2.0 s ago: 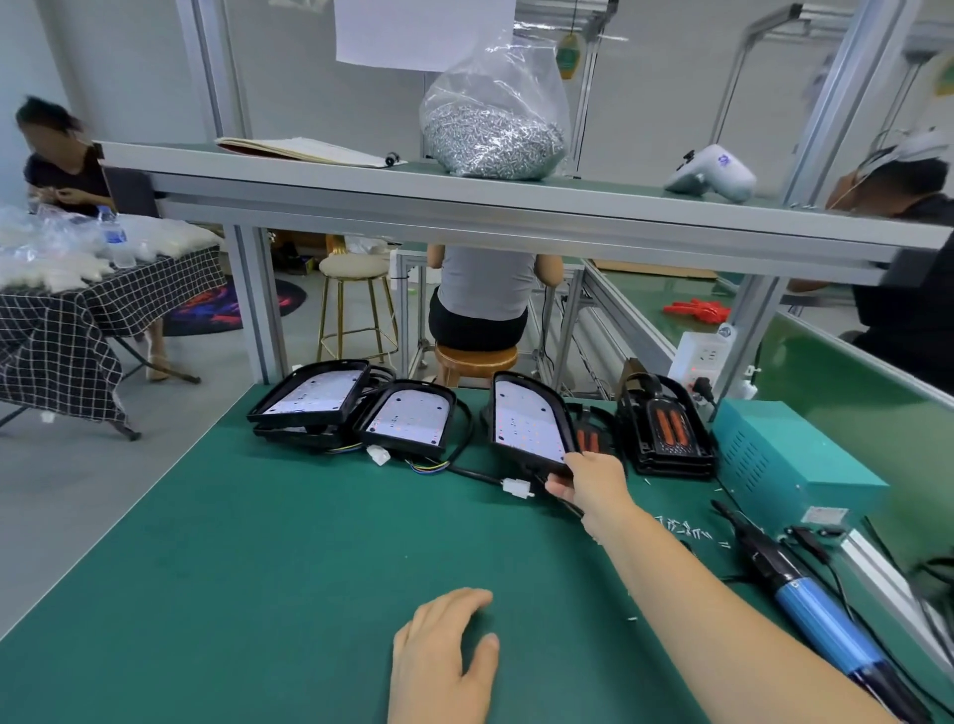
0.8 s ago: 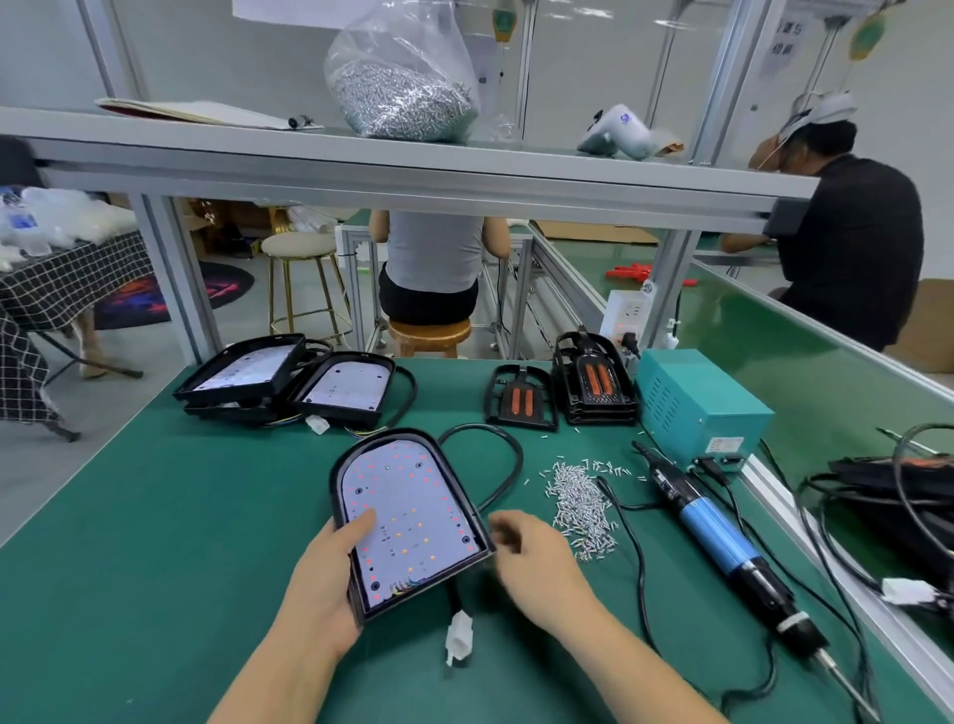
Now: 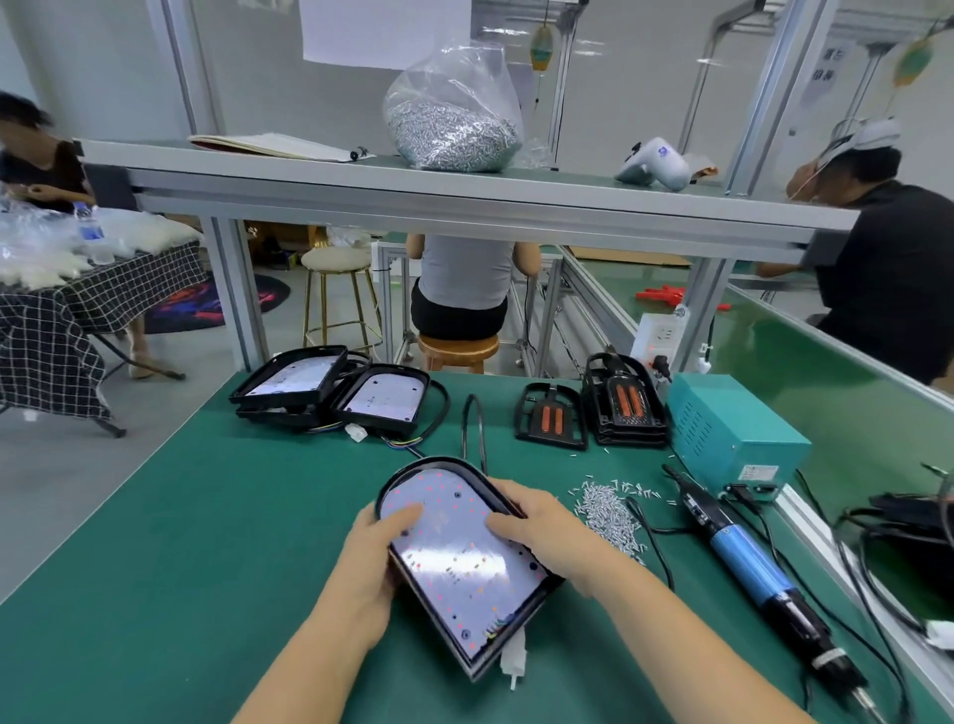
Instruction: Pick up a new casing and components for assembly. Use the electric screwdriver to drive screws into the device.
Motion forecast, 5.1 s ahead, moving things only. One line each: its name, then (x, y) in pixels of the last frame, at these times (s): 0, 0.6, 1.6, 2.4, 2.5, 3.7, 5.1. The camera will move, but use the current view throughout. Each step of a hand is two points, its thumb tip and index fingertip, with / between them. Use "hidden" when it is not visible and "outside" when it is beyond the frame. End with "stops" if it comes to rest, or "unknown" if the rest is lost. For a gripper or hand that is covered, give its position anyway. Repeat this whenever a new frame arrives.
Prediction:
black lamp casing with white LED board: (467, 564) (441, 572) (451, 566) (458, 582) (455, 587) (450, 584) (478, 575)
black insert with two orange strips: (552, 415) (552, 415) (548, 413) (476, 486) (469, 528) (463, 580) (499, 583)
left hand: (423, 512)/(421, 503) (387, 546)/(395, 502) (389, 526)/(389, 493) (401, 502)/(416, 498) (405, 502)/(418, 503) (416, 505)/(418, 497) (570, 540)/(589, 549)
right hand: (484, 511)/(466, 484) (445, 509)/(475, 537) (589, 451)/(588, 448) (559, 517)/(554, 507) (554, 548)/(552, 538) (499, 639)/(478, 562) (724, 563)/(747, 548)

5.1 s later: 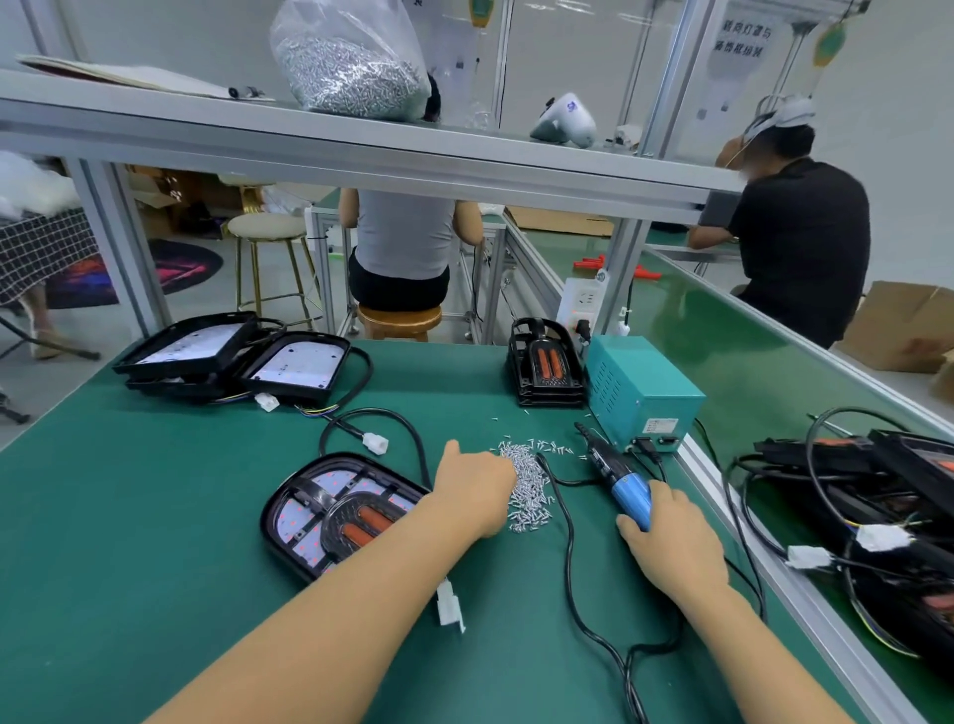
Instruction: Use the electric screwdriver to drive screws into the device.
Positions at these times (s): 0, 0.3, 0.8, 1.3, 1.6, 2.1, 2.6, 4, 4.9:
blue and black electric screwdriver: (637, 500) (636, 501) (634, 496) (638, 498) (637, 496) (664, 469) (633, 407) (514, 407) (522, 407)
small silver screw: hidden hidden hidden (467, 460) (391, 474) (339, 491) (381, 498) (368, 511) (357, 496)
left hand: (477, 497)/(492, 504) (475, 492)/(493, 503) (482, 490)/(491, 504) (460, 471)/(469, 463) (388, 480)/(395, 469) (339, 504)/(336, 484) (378, 508)/(387, 503) (367, 520)/(375, 510) (353, 512)/(363, 502)
right hand: (621, 510)/(644, 495) (622, 507)/(646, 489) (616, 502)/(643, 498) (630, 533)/(646, 491) (637, 540)/(647, 514) (622, 486)/(637, 474) (630, 348)/(620, 330) (536, 359)/(535, 315) (547, 362)/(546, 327)

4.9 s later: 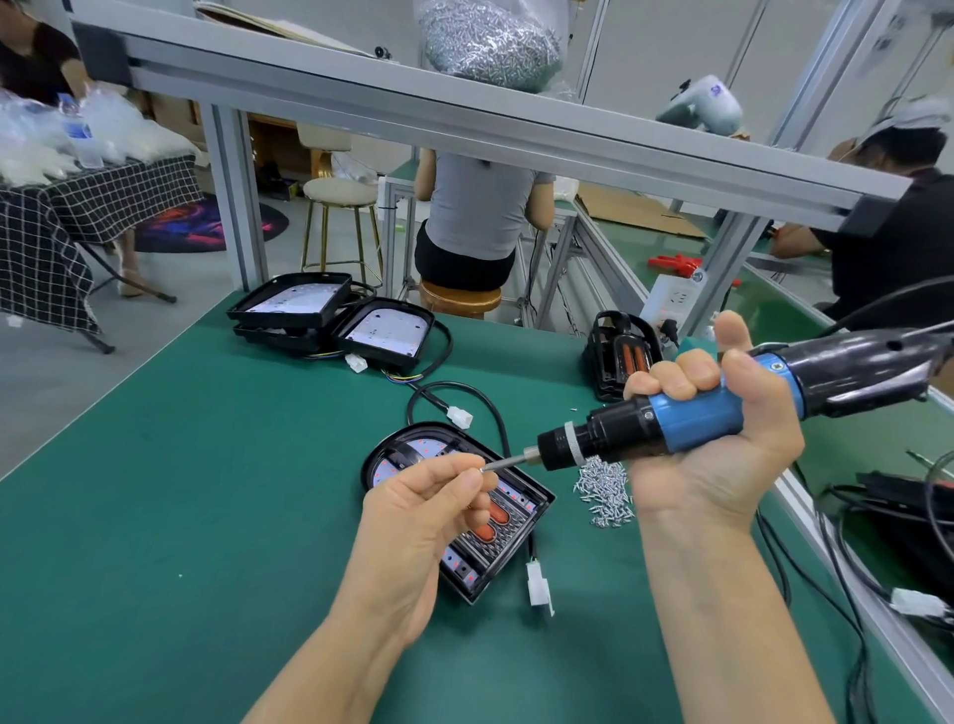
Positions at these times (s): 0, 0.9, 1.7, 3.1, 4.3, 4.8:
blue and black electric screwdriver: (718, 405) (717, 406) (704, 416) (573, 372) (518, 350) (529, 363)
small silver screw: (484, 469) (481, 468) (477, 472) (437, 451) stops
left hand: (479, 483)/(490, 475) (480, 482)/(489, 466) (475, 487)/(484, 473) (434, 454)/(379, 465) (434, 450)/(395, 475) (433, 451)/(396, 475)
right hand: (711, 361)/(716, 324) (714, 361)/(717, 326) (699, 375)/(702, 337) (549, 343)/(566, 314) (490, 317)/(503, 319) (500, 341)/(513, 315)

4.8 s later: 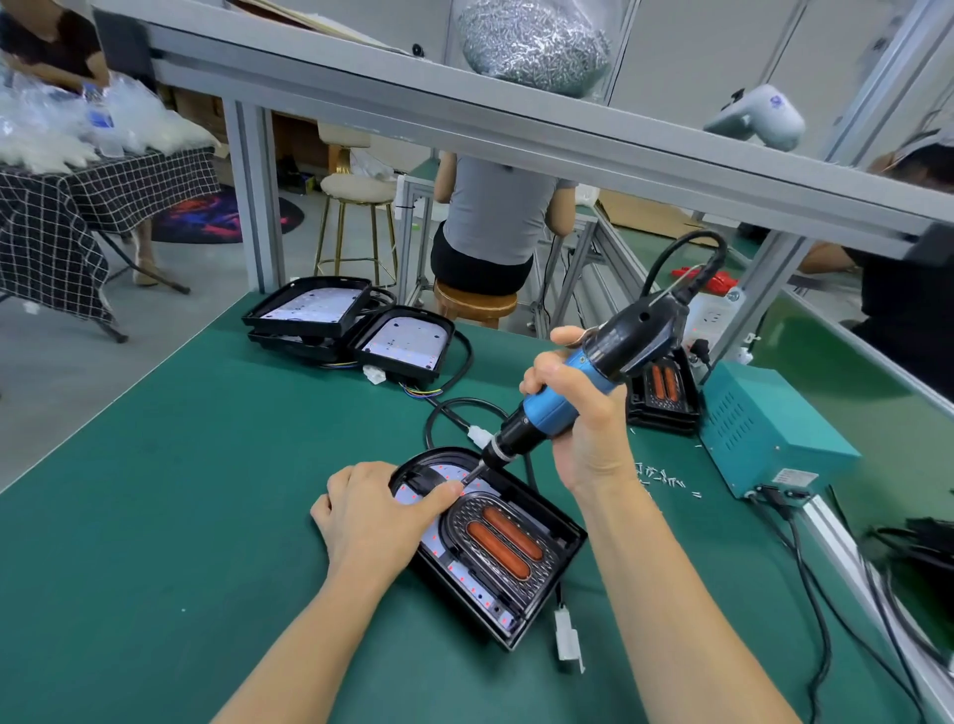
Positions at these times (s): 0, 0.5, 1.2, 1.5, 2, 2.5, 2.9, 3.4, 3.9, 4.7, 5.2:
blue and black electric screwdriver: (568, 394) (554, 392) (865, 532) (929, 621) (943, 665) (898, 614) (915, 643) (888, 614) (879, 595) (858, 584) (859, 547)
small silver screw: hidden hidden hidden hidden hidden hidden (599, 500) (552, 575) (544, 575) (546, 567) (555, 550)
left hand: (455, 478)/(415, 502) (456, 474)/(418, 505) (446, 478)/(413, 469) (547, 453)/(548, 445) (591, 500)/(594, 500) (590, 484)/(604, 501) (592, 507)/(602, 506) (539, 581)/(549, 552) (548, 602)/(551, 569) (551, 578)/(570, 568) (529, 547)/(544, 559)
right hand: (536, 368)/(551, 340) (517, 374)/(530, 353) (855, 477)/(907, 458) (923, 568)/outside (928, 604)/outside (880, 554)/(916, 537) (904, 576)/(940, 566) (896, 545)/(922, 530) (887, 532)/(911, 505) (856, 526)/(880, 497) (847, 496)/(875, 467)

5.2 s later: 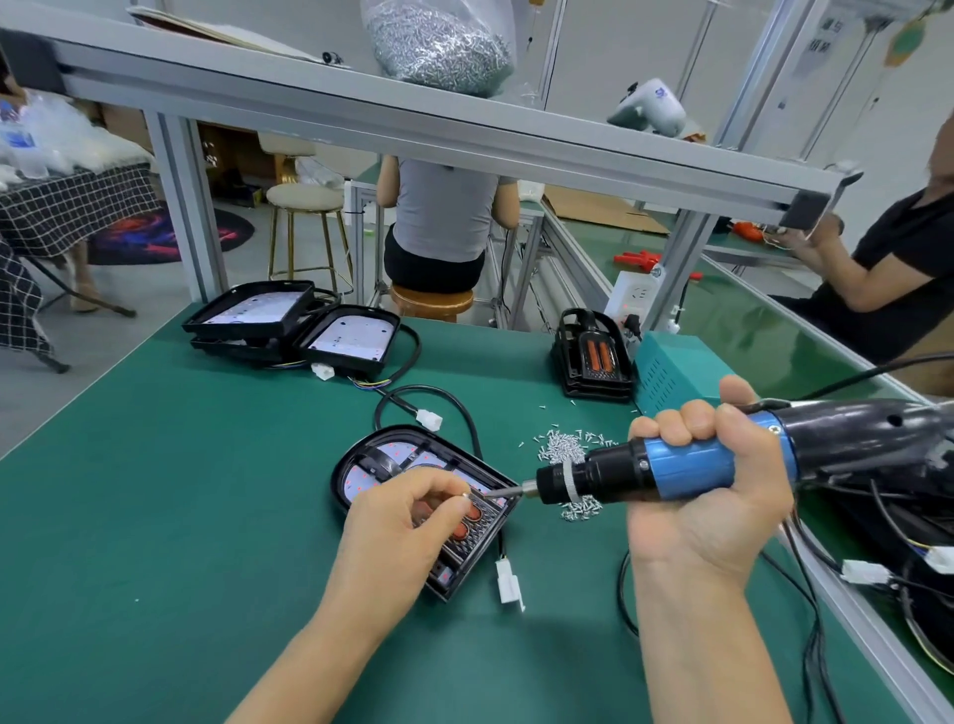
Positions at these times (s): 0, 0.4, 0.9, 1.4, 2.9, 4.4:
blue and black electric screwdriver: (713, 455) (632, 424) (605, 417) (690, 445) (774, 498) (701, 471)
left hand: (462, 501)/(473, 508) (474, 466)/(480, 480) (479, 466)/(483, 477) (472, 474)/(482, 488) (541, 469)/(558, 487) (461, 526)/(468, 506)
right hand: (702, 415)/(721, 389) (604, 390)/(629, 364) (577, 385)/(591, 363) (671, 408)/(698, 389) (752, 453)/(781, 438) (696, 426)/(710, 397)

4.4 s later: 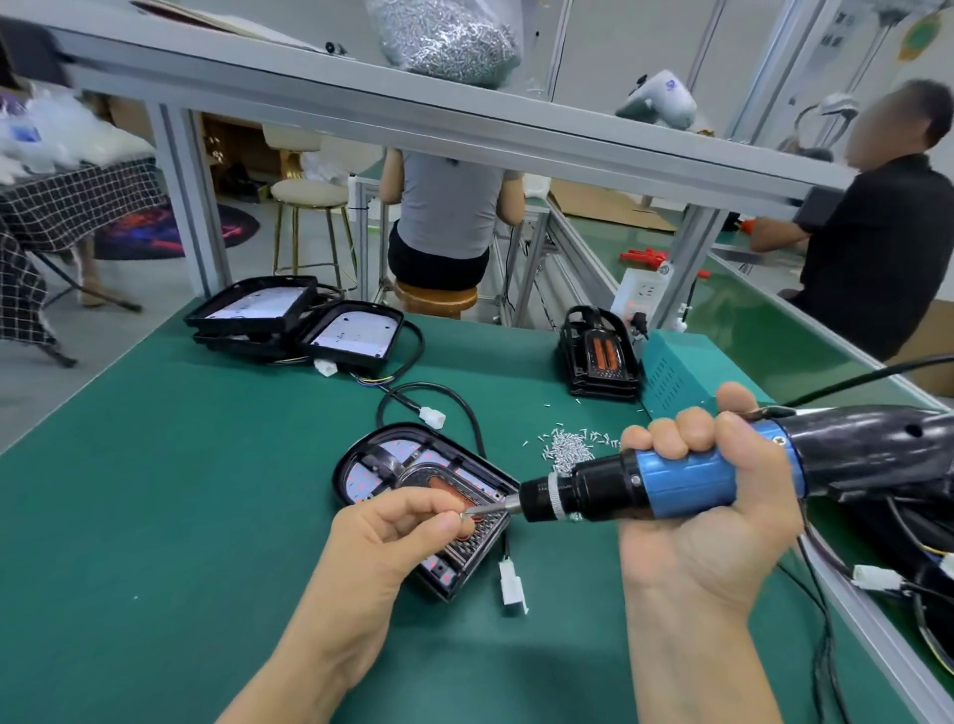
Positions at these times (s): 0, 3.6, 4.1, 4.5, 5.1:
blue and black electric screwdriver: (711, 473) hidden hidden hidden (681, 450)

